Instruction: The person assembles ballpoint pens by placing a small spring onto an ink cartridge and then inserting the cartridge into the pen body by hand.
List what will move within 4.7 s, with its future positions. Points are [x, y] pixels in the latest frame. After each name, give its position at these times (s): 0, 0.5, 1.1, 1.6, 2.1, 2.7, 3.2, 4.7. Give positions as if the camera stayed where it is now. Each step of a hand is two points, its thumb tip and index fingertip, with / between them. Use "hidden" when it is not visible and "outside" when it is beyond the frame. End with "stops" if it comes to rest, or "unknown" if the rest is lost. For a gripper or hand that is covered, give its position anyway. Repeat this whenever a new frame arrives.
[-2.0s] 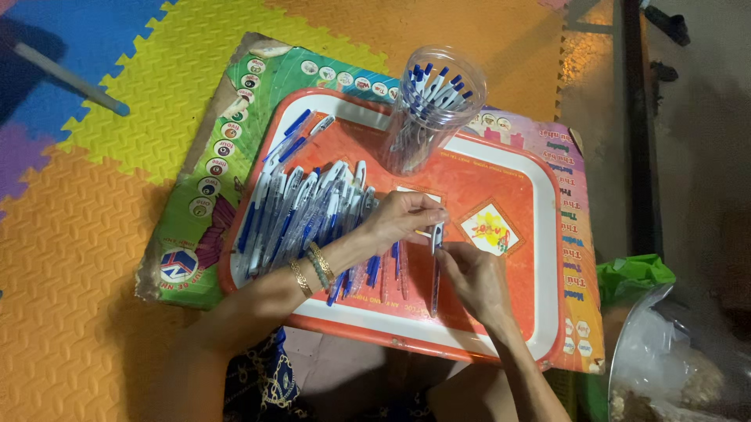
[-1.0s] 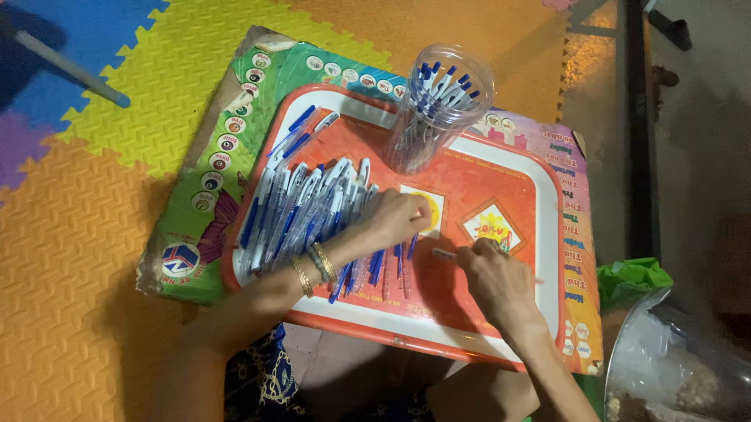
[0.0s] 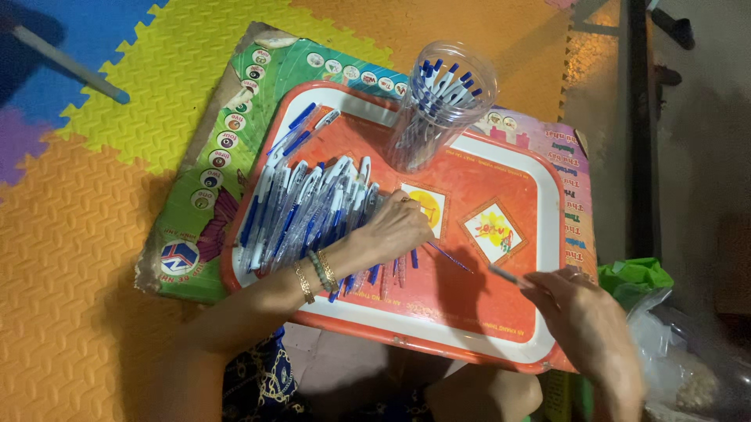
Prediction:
clear pen with white clip: [522, 284] [468, 283] [428, 243] [422, 273] stops
clear pen with white clip: hidden hidden hidden hidden [497, 81] [462, 247] [452, 260] [445, 265]
thin blue ink cartridge: [446, 256] [429, 249] [424, 258] [418, 266] stops
left hand: [404, 226]/[404, 245] [418, 233]/[409, 240] [453, 112]/[453, 118] [461, 95]/[453, 87] [467, 52]/[445, 51] [474, 212]/[480, 189] [460, 213]/[470, 203] [456, 218]/[457, 213]
right hand: [525, 291]/[528, 281] [465, 295]/[468, 297] [411, 243]/[412, 233] [438, 231]/[437, 224] [454, 226]/[446, 213] [461, 246]/[462, 218] [454, 248]/[449, 231] [448, 256]/[443, 250]

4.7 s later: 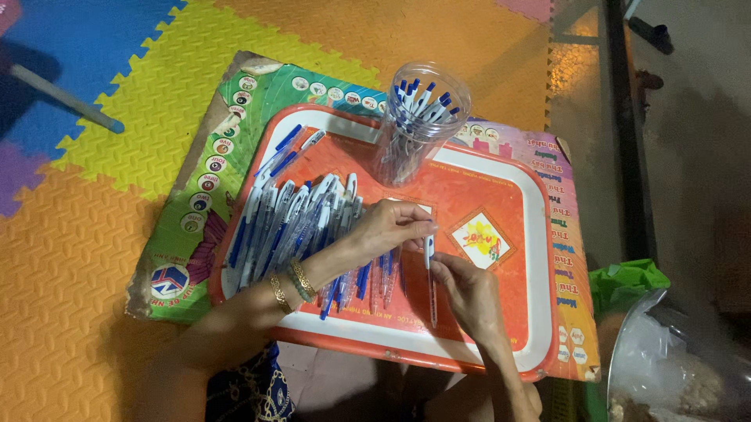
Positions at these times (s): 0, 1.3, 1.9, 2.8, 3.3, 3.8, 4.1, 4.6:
left hand: [439, 228]/[441, 223] [438, 232]/[440, 230] [441, 239]/[440, 240] [441, 242]/[440, 242] [440, 242]/[439, 248] [437, 228]/[438, 231] [430, 222]/[429, 232] [432, 230]/[430, 236]
right hand: [434, 266]/[429, 261] [432, 270]/[433, 265] [440, 273]/[435, 268] [439, 274]/[436, 267] [440, 278]/[437, 274] [438, 274]/[431, 271] [431, 272]/[425, 270] [428, 276]/[425, 273]

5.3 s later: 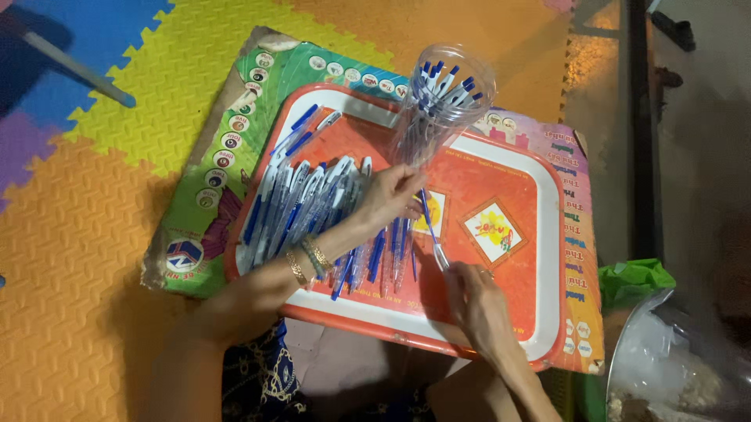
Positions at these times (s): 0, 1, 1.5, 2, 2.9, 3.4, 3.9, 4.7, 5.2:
clear pen with white clip: [451, 278] [492, 284] [494, 289] [454, 266] [464, 264] [454, 258] [411, 239] stops
thin blue ink cartridge: [433, 236] [454, 258] [426, 255] [415, 260] hidden hidden hidden hidden hidden
blue pen plunger: [425, 206] [411, 316] [411, 316] [411, 316] [411, 316] hidden hidden hidden hidden
left hand: [425, 181]/[425, 186] [437, 249]/[438, 253] [413, 226]/[416, 228] [425, 223]/[420, 228] [450, 286]/[450, 266] [433, 283]/[440, 279] [443, 94]/[454, 112] [477, 108]/[483, 108] [496, 52]/[499, 51]
right hand: [451, 280]/[449, 274] [498, 289]/[498, 282] [504, 296]/[500, 293] [437, 275]/[456, 284] [454, 271]/[458, 259] [450, 269]/[455, 255] [411, 246]/[417, 266] [431, 244]/[426, 238] [438, 243]/[428, 235]

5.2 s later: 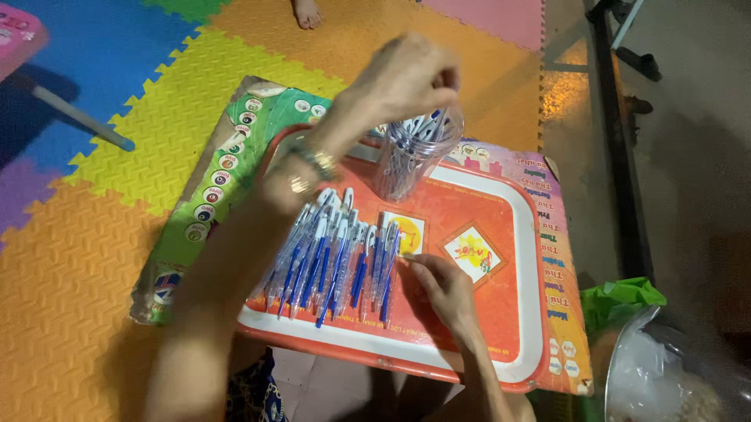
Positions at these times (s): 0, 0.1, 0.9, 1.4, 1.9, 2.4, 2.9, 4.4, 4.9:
clear pen with white clip: [440, 123] [453, 115] [445, 273] [435, 285] [432, 283] [433, 282] [432, 285] stops
blue pen plunger: hidden hidden [449, 230] [434, 233] [432, 233] [433, 237] stops
left hand: [449, 92]/[453, 91] [452, 78]/[450, 76] [445, 251]/[455, 222] [433, 243]/[444, 233] [434, 242]/[443, 233] [434, 245]/[442, 237] [433, 250]/[439, 245] [436, 254]/[440, 237] [436, 252]/[438, 247]
right hand: [416, 265]/[407, 259] [423, 260]/[415, 256] [436, 281]/[429, 270] [438, 265]/[436, 256] [436, 277]/[433, 270] [436, 276]/[432, 270] stops

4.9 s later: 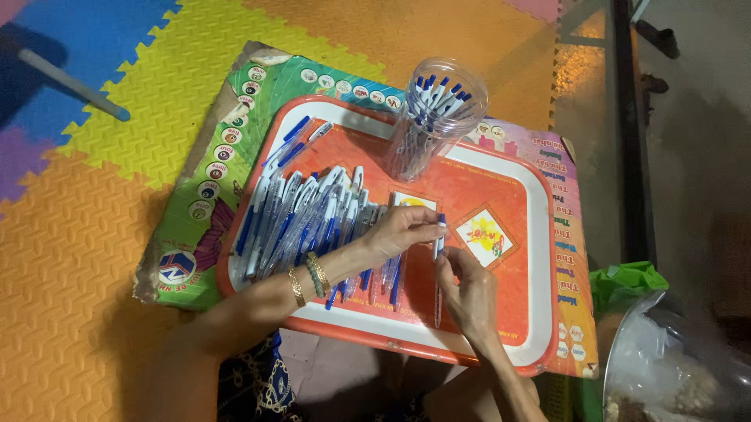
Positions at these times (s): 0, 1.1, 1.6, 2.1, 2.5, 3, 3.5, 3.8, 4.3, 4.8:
clear pen with white clip: [439, 270] [434, 269] [433, 268] [429, 278] [455, 286] [481, 290] [499, 300] [503, 289] [485, 262] [487, 268]
thin blue ink cartridge: hidden hidden hidden hidden [423, 244] [434, 264] [426, 252] [409, 249] [414, 257] [414, 257]
blue pen plunger: [441, 218] [439, 218] [435, 218] [421, 220] [414, 235] [407, 281] stops
left hand: [448, 233]/[450, 228] [449, 231]/[452, 219] [441, 215]/[445, 216] [425, 199]/[429, 194] [428, 210]/[429, 198] [437, 264]/[417, 264] [403, 246]/[414, 231] [388, 240]/[397, 232] [390, 226]/[392, 222] [415, 224]/[410, 228]
right hand: [442, 260]/[438, 256] [439, 256]/[431, 256] [436, 258]/[430, 257] [432, 271]/[426, 271] [456, 285]/[451, 283] [481, 292]/[482, 290] [502, 298]/[498, 297] [502, 291]/[501, 287] [496, 270]/[483, 267] [494, 283]/[482, 272]

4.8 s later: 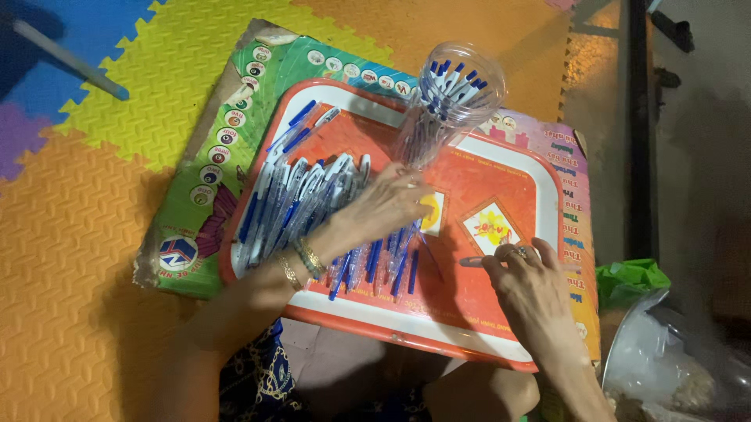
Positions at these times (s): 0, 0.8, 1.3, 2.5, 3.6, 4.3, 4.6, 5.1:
clear pen with white clip: [495, 263] [462, 262] [419, 244] hidden hidden hidden hidden hidden
clear pen with white clip: hidden hidden hidden [493, 140] [468, 266] [457, 264] stops
left hand: [423, 215]/[418, 219] [455, 250]/[452, 237] [448, 218]/[448, 209] [481, 113]/[487, 109] [484, 222]/[493, 208] [477, 233]/[490, 219] [475, 237]/[484, 225] [474, 240]/[481, 232]
right hand: [502, 278]/[490, 266] [459, 265]/[462, 258] [413, 241]/[414, 239] [483, 222]/[479, 208] [467, 259]/[460, 242] [462, 263]/[457, 253] stops

